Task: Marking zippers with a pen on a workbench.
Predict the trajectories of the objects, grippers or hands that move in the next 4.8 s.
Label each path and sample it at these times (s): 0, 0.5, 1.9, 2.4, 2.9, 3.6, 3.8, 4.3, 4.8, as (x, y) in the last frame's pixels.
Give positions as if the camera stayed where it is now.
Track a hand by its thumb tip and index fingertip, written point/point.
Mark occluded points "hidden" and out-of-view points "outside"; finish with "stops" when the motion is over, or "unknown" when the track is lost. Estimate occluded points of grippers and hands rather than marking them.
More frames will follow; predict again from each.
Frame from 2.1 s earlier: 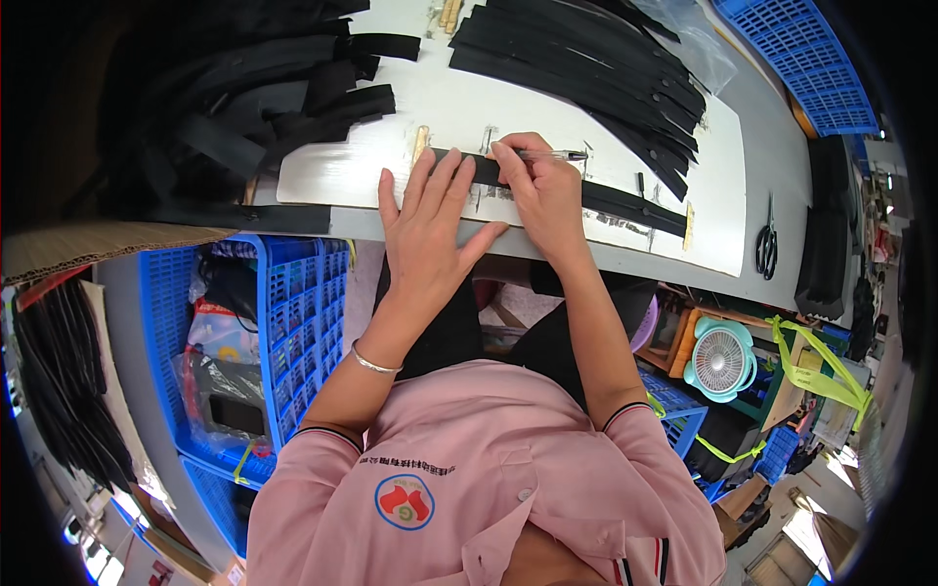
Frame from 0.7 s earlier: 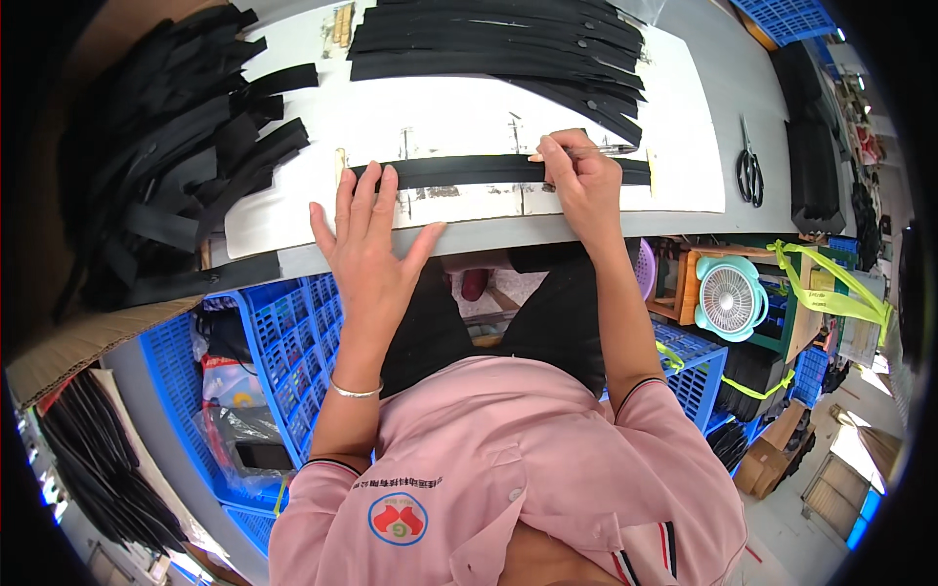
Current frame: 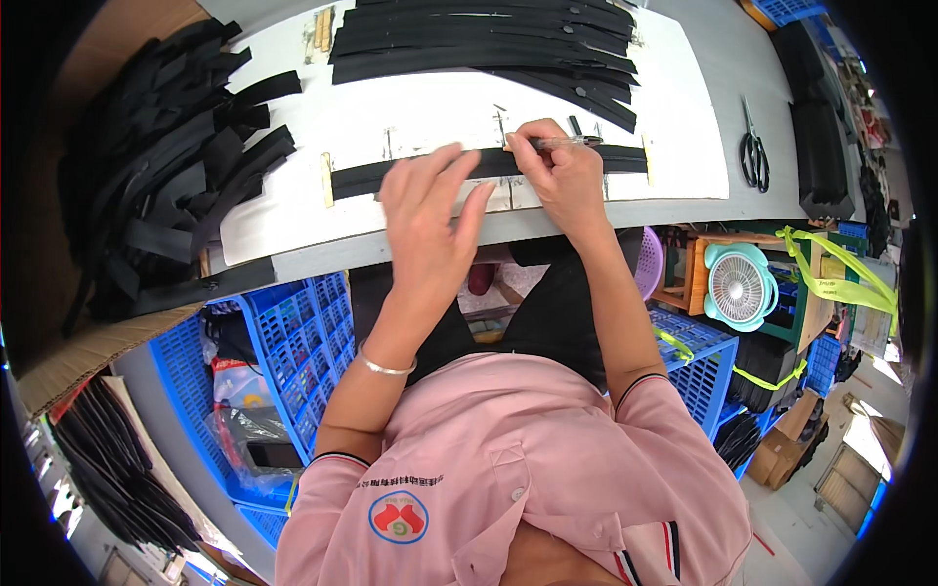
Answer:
clear pen: (557, 142) (559, 150) (629, 145) (637, 149) (672, 159) (650, 154) (652, 150) (573, 204) (628, 222)
black zipper: (491, 163) (500, 162) (482, 161) (484, 155) (473, 136) (492, 90) stops
black zipper: hidden hidden hidden hidden hidden (227, 182) (239, 208) (431, 184) (486, 159)
left hand: (482, 192)/(470, 159) (491, 171)/(487, 164) (580, 163)/(582, 153) (581, 161)/(581, 152) (571, 171)/(569, 134) (284, 170)/(283, 153) (337, 150)/(338, 139) (552, 187)/(555, 139) (478, 217)/(446, 160)
right hand: (510, 143)/(518, 147) (513, 152)/(516, 160) (597, 136)/(596, 139) (601, 146)/(598, 152) (636, 145)/(628, 154) (617, 140)/(610, 150) (617, 135)/(610, 143) (559, 182)/(568, 161) (619, 194)/(632, 166)

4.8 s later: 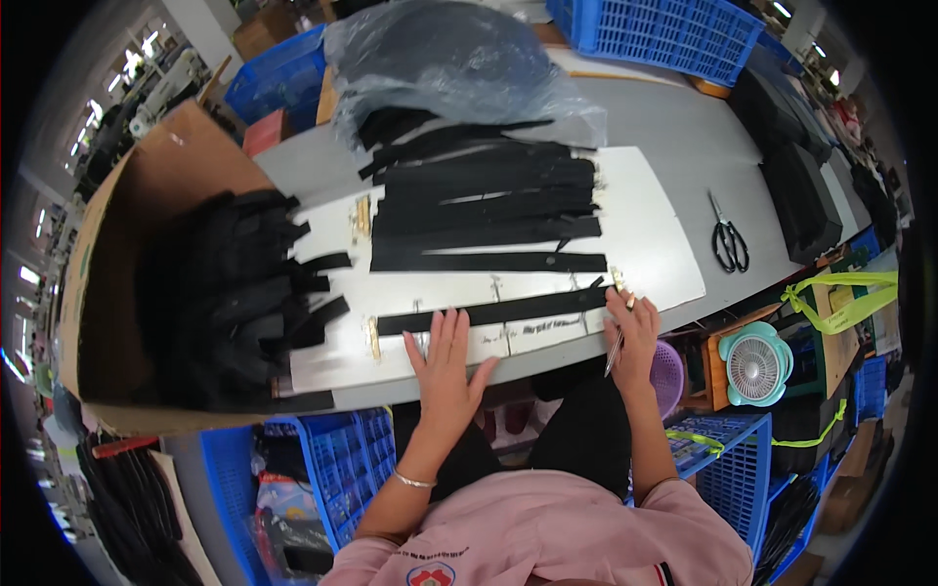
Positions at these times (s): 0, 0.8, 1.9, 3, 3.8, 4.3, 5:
clear pen: (616, 343) (623, 332) (467, 306) (551, 289) (543, 297) (640, 286) (619, 333)
black zipper: (495, 312) (499, 316) (517, 313) (493, 319) (497, 316) (505, 315) (493, 319)
left hand: (490, 359)/(461, 318) (451, 373)/(416, 333) (456, 373)/(414, 331) (484, 375)/(442, 322) (508, 366)/(488, 323) (502, 368)/(482, 325) (566, 318)/(562, 286)
right hand: (606, 321)/(611, 295) (604, 307)/(603, 286) (428, 319)/(432, 316) (514, 292)/(515, 295) (508, 305)/(511, 309) (605, 279)/(599, 277) (595, 307)/(602, 299)

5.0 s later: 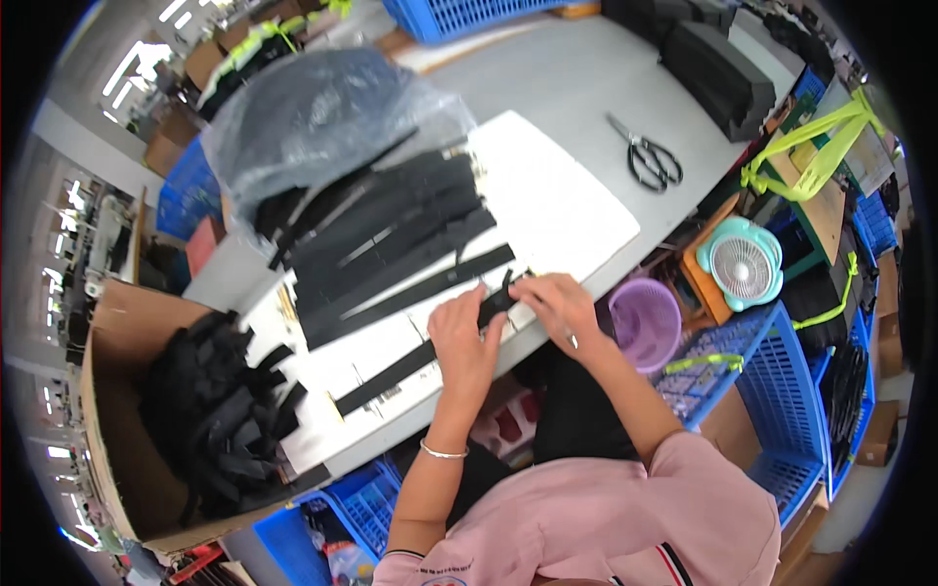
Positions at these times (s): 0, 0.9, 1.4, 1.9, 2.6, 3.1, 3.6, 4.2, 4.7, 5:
clear pen: (557, 315) (562, 307) (582, 295) (571, 299) (556, 306) (564, 320) (536, 261) (521, 276) (529, 272) (546, 268)
black zipper: (428, 353) (451, 344) (469, 336) (465, 348) (423, 339) (427, 344) stops
left hand: (499, 322)/(480, 294) (517, 279)/(512, 259) (536, 270)/(534, 257) (533, 273)/(527, 254) (484, 309)/(474, 294) (492, 311)/(488, 307) (495, 310)/(490, 305) (495, 310)/(489, 308) (493, 308)/(489, 307) (497, 312)/(477, 280)
right hand: (523, 300)/(524, 290) (534, 283)/(530, 274) (551, 272)/(547, 261) (548, 276)/(545, 266) (538, 282)/(533, 275) (533, 289)/(529, 279) (497, 277)/(502, 277) (492, 283)/(501, 281) (499, 293)/(506, 291) (510, 286)/(517, 292)

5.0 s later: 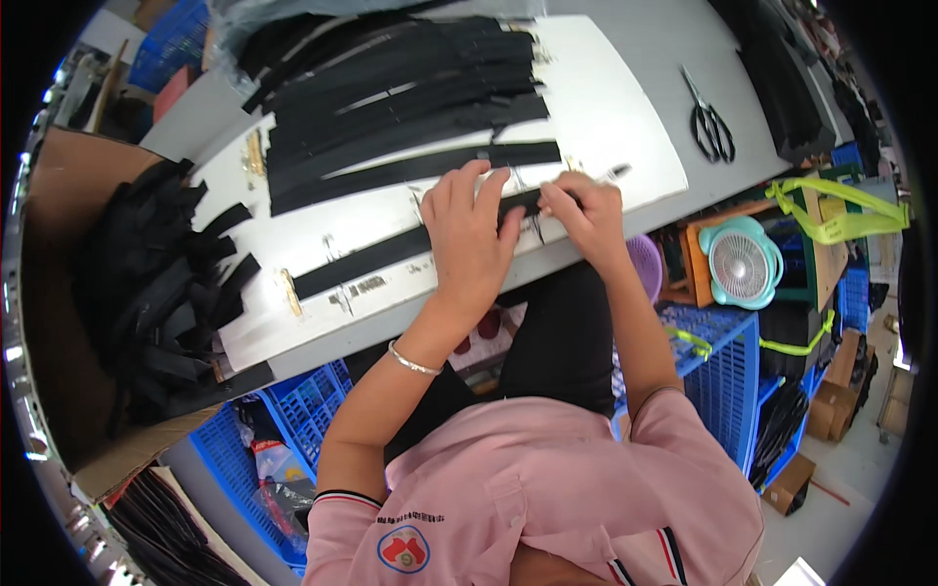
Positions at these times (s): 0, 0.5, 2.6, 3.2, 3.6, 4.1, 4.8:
clear pen: (589, 186) (592, 187) (602, 157) (609, 166) (589, 189) (565, 264) (604, 245)
black zipper: hidden hidden hidden (201, 330) (316, 280) (418, 243) (432, 234)
batch of black zippers: (402, 100) (373, 48) (333, 52) stops
left hand: (517, 215)/(509, 172) (437, 57)/(407, 17) unknown
right hand: (544, 191)/(546, 200) (550, 182)/(546, 199) (563, 155)/(556, 168) (567, 160)/(559, 168) (561, 172)/(555, 153) (541, 241)/(549, 210) (575, 221)/(578, 190)

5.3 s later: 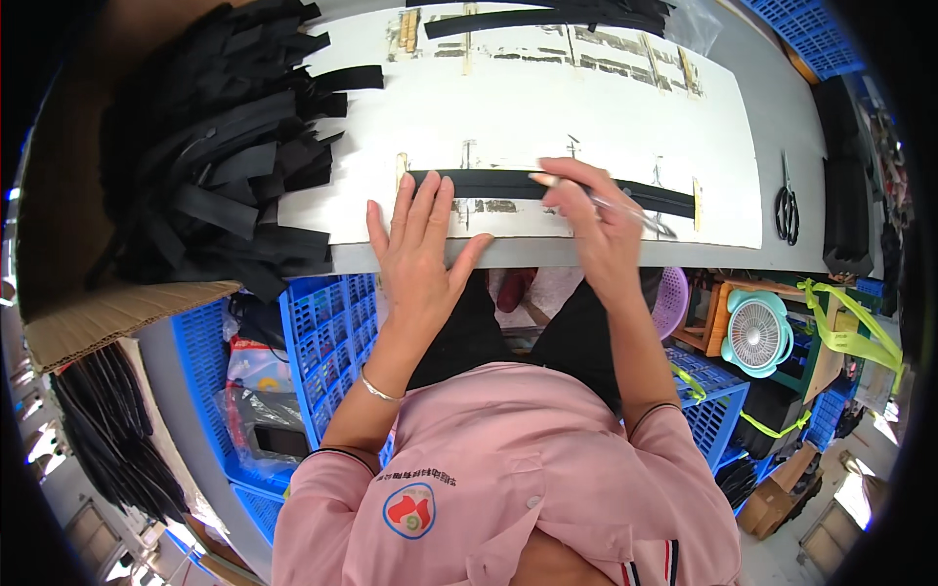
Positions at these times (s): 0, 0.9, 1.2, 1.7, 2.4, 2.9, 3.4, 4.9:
clear pen: (607, 204) (529, 162) (515, 168) (565, 224) (623, 219) (622, 172) (617, 184) (680, 187)
black zipper: (551, 186) (580, 188) (578, 187) (539, 186) (566, 186) (568, 187) (564, 187) (548, 189)
left hand: (481, 240)/(444, 185) (489, 240)/(450, 186) (486, 238)/(451, 184) (477, 240)/(447, 184) (564, 201)/(563, 190) (563, 200)/(562, 192) (560, 198)/(562, 193) (636, 201)/(639, 193)
right hand: (561, 183)/(550, 174) (477, 165)/(480, 170) (473, 177)/(476, 179) (545, 198)/(539, 177) (582, 186)/(585, 167) (580, 171)/(584, 185) (576, 185)/(581, 198) (659, 179)/(653, 180)

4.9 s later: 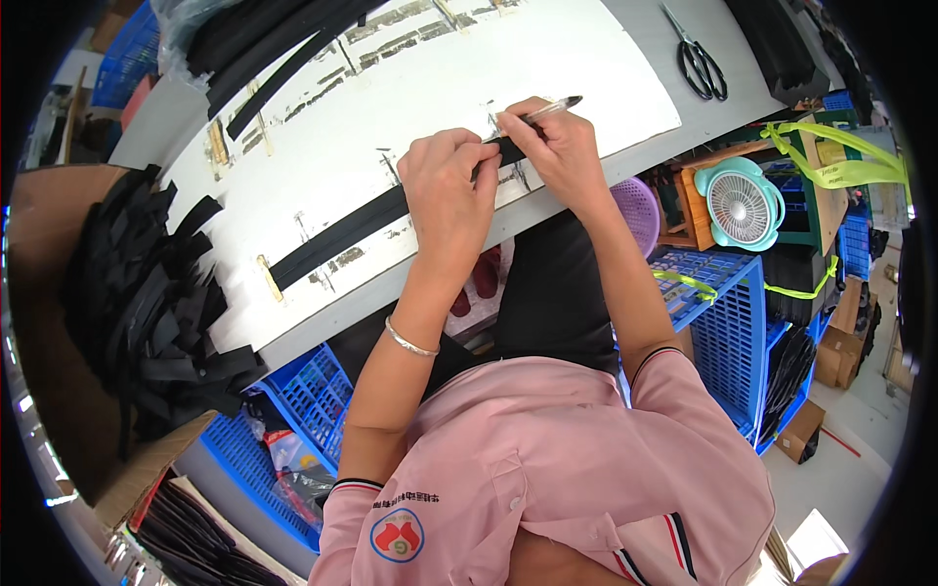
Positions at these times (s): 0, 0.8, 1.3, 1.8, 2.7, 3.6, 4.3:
clear pen: (538, 114) (595, 108) (581, 96) (597, 103) (556, 196) (537, 200) (354, 210)
black zipper: (399, 204) (397, 194) (367, 131) stops
black zipper: hidden hidden hidden (216, 224) (393, 193) (394, 205) (404, 198)
left hand: (493, 159)/(491, 150) (488, 194)/(467, 154) (270, 178)/(254, 146) (356, 174)/(357, 182) (423, 242)/(387, 204) (367, 286)/(310, 255) (369, 284)/(312, 256)
right hand: (507, 121)/(506, 125) (550, 111)/(538, 116) (541, 101)/(529, 108) (549, 100)/(536, 94) (530, 184)/(533, 148) (485, 174)/(470, 153) (321, 232)/(325, 223)

